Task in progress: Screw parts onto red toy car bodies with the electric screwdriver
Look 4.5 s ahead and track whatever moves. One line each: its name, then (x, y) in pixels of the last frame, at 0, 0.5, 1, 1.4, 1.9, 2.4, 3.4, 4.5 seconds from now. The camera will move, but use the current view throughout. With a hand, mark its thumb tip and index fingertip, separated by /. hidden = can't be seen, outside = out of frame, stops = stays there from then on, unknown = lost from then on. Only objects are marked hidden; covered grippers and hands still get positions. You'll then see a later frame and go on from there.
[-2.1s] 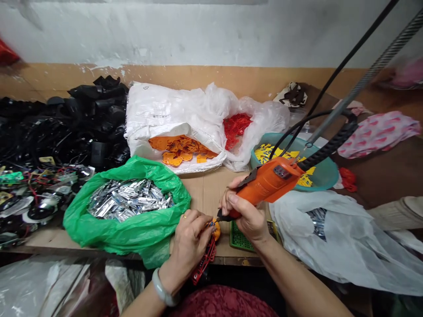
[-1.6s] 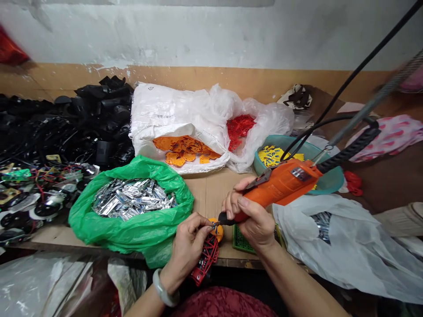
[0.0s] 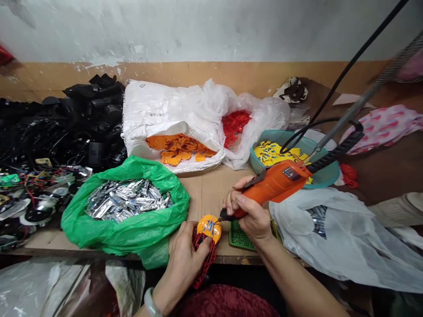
red and orange toy car body: (206, 248) (203, 251) (204, 255) (206, 255) (205, 253) (213, 252) (216, 256) (213, 254)
orange electric screwdriver: (271, 187) (282, 185) (265, 185) (263, 190) (284, 195) (287, 212) (283, 191) (260, 188)
left hand: (207, 236)/(202, 229) (211, 232)/(206, 223) (212, 228)/(210, 223) (214, 228)/(211, 222) (211, 226)/(209, 224) (213, 232)/(209, 226) (214, 236)/(215, 226) (214, 234)/(215, 224)
right hand: (238, 195)/(238, 188) (241, 191)/(242, 184) (231, 193)/(232, 186) (228, 198)/(231, 192) (245, 201)/(247, 193) (253, 214)/(256, 207) (247, 196)/(245, 188) (233, 201)/(234, 193)

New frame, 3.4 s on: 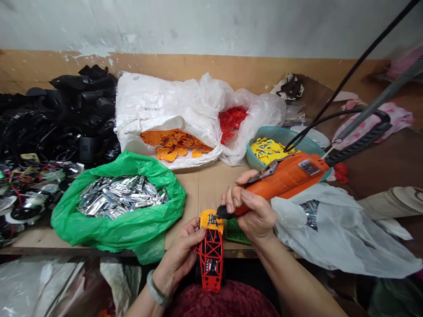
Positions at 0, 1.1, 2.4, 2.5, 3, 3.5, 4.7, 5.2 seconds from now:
red and orange toy car body: (211, 250) (209, 248) (133, 252) (136, 248) (154, 240) (164, 233) (165, 229) (169, 222)
orange electric screwdriver: (281, 181) (257, 179) (188, 139) stops
chrome side trim piece: hidden hidden (146, 198) (145, 202) (164, 216) (174, 215) (173, 218) (177, 212)
left hand: (210, 230)/(211, 221) (210, 228)/(211, 219) (118, 246)/(128, 218) (121, 242)/(130, 219) (143, 231)/(146, 222) (152, 227)/(155, 214) (158, 222)/(161, 209) (164, 214)/(165, 200)
right hand: (242, 190)/(241, 183) (229, 195)/(230, 188) (141, 195)/(142, 199) (144, 202)/(146, 206) (169, 215)/(158, 212) (181, 215)/(167, 211) (179, 225)/(166, 214) (180, 219)/(174, 210)

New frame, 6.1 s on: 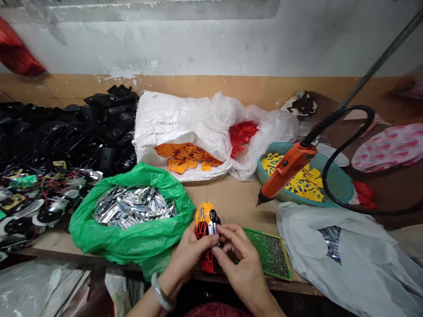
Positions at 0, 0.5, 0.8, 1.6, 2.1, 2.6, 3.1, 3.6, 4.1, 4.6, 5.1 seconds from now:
red and orange toy car body: (206, 236) (216, 249) (213, 251) (217, 251) (217, 250) (219, 253) (216, 255) (215, 252) (214, 249) stops
orange electric screwdriver: (286, 171) (281, 162) (295, 204) (280, 219) (278, 219) (297, 205) (278, 202) (278, 211) (293, 204) (276, 209) (273, 208)
chrome side trim piece: (212, 231) (216, 243) (214, 246) (217, 245) (218, 245) (220, 248) (216, 249) (216, 247) stops
left hand: (219, 236)/(214, 228) (221, 242)/(222, 237) (217, 247)/(217, 238) (222, 245)/(221, 240) (223, 246)/(220, 241) (225, 249)/(221, 243) (222, 252)/(219, 244) unknown
right hand: (219, 245)/(215, 229) (265, 169)/(275, 160) (265, 209)/(270, 202) (252, 220)/(256, 213) (250, 221)/(256, 215) (257, 212)/(258, 202) (239, 212)/(241, 203) (234, 220)/(240, 212) (251, 212)/(255, 203) (249, 212)/(254, 206) (247, 212)/(251, 206)

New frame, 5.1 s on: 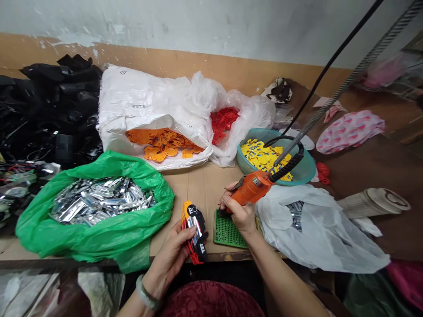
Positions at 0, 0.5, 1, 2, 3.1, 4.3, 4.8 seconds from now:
red and orange toy car body: (194, 232) (194, 229) (194, 230) (193, 231) (194, 219) hidden (208, 215)
orange electric screwdriver: (249, 189) (275, 184) (252, 196) (249, 203) (248, 141) stops
chrome side trim piece: hidden hidden hidden hidden hidden (308, 203) (245, 200)
left hand: (199, 227)/(197, 222) (197, 223)/(198, 218) (197, 224)/(197, 217) (199, 225)/(198, 219) (188, 215)/(191, 209) unknown
right hand: (224, 195)/(229, 189) (239, 193)/(243, 183) (220, 205)/(224, 194) (213, 216)/(217, 208) (200, 217)/(197, 204) (308, 203)/(312, 206) (244, 206)/(238, 191)

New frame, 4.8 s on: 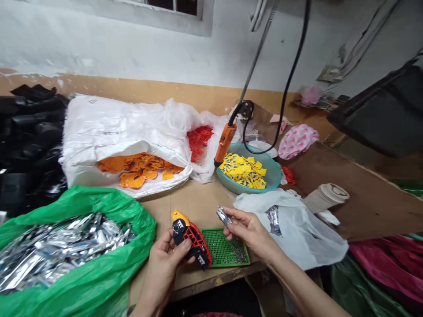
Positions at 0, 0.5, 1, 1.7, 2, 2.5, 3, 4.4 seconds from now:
red and orange toy car body: (191, 240) (174, 243) (172, 241) (179, 240) (178, 239) (172, 237) (171, 236) (173, 247)
chrome side trim piece: (224, 217) (186, 235) (181, 236) (200, 223) (197, 223) (181, 236) (179, 236) (176, 247)
left hand: (193, 237)/(188, 230) (176, 240)/(173, 232) (176, 239)/(174, 232) (181, 234)/(177, 231) (181, 235)/(177, 231) (182, 236)/(178, 231) (181, 236)/(177, 232) (180, 244)/(177, 239)
right hand: (224, 224)/(218, 208) (189, 240)/(184, 220) (188, 240)/(177, 235) (201, 224)/(196, 222) (199, 226)/(193, 226) (190, 243)/(176, 236) (188, 244)/(174, 234) (183, 258)/(173, 245)

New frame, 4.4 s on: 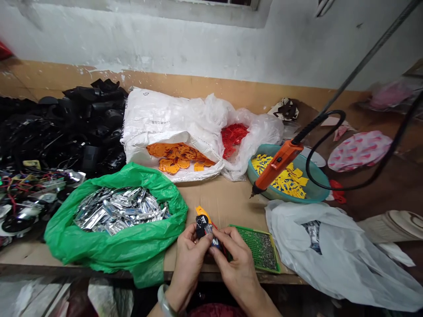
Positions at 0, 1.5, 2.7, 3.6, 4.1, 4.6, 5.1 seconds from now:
red and orange toy car body: (208, 232) (206, 233) (212, 251) (216, 251) stops
orange electric screwdriver: (277, 166) (277, 166) (278, 165) (286, 219) (282, 221) (305, 212) (264, 205)
chrome side trim piece: (211, 233) (208, 230) (209, 248) (213, 248) stops
left hand: (216, 231)/(211, 226) (210, 225)/(209, 220) (215, 245)/(210, 238) (219, 246)/(215, 240) stops
right hand: (216, 245)/(208, 230) (208, 237)/(204, 215) (257, 173)/(260, 166) (252, 219)/(253, 213) (250, 221)/(251, 216) (263, 210)/(262, 204) (235, 209)/(235, 202)

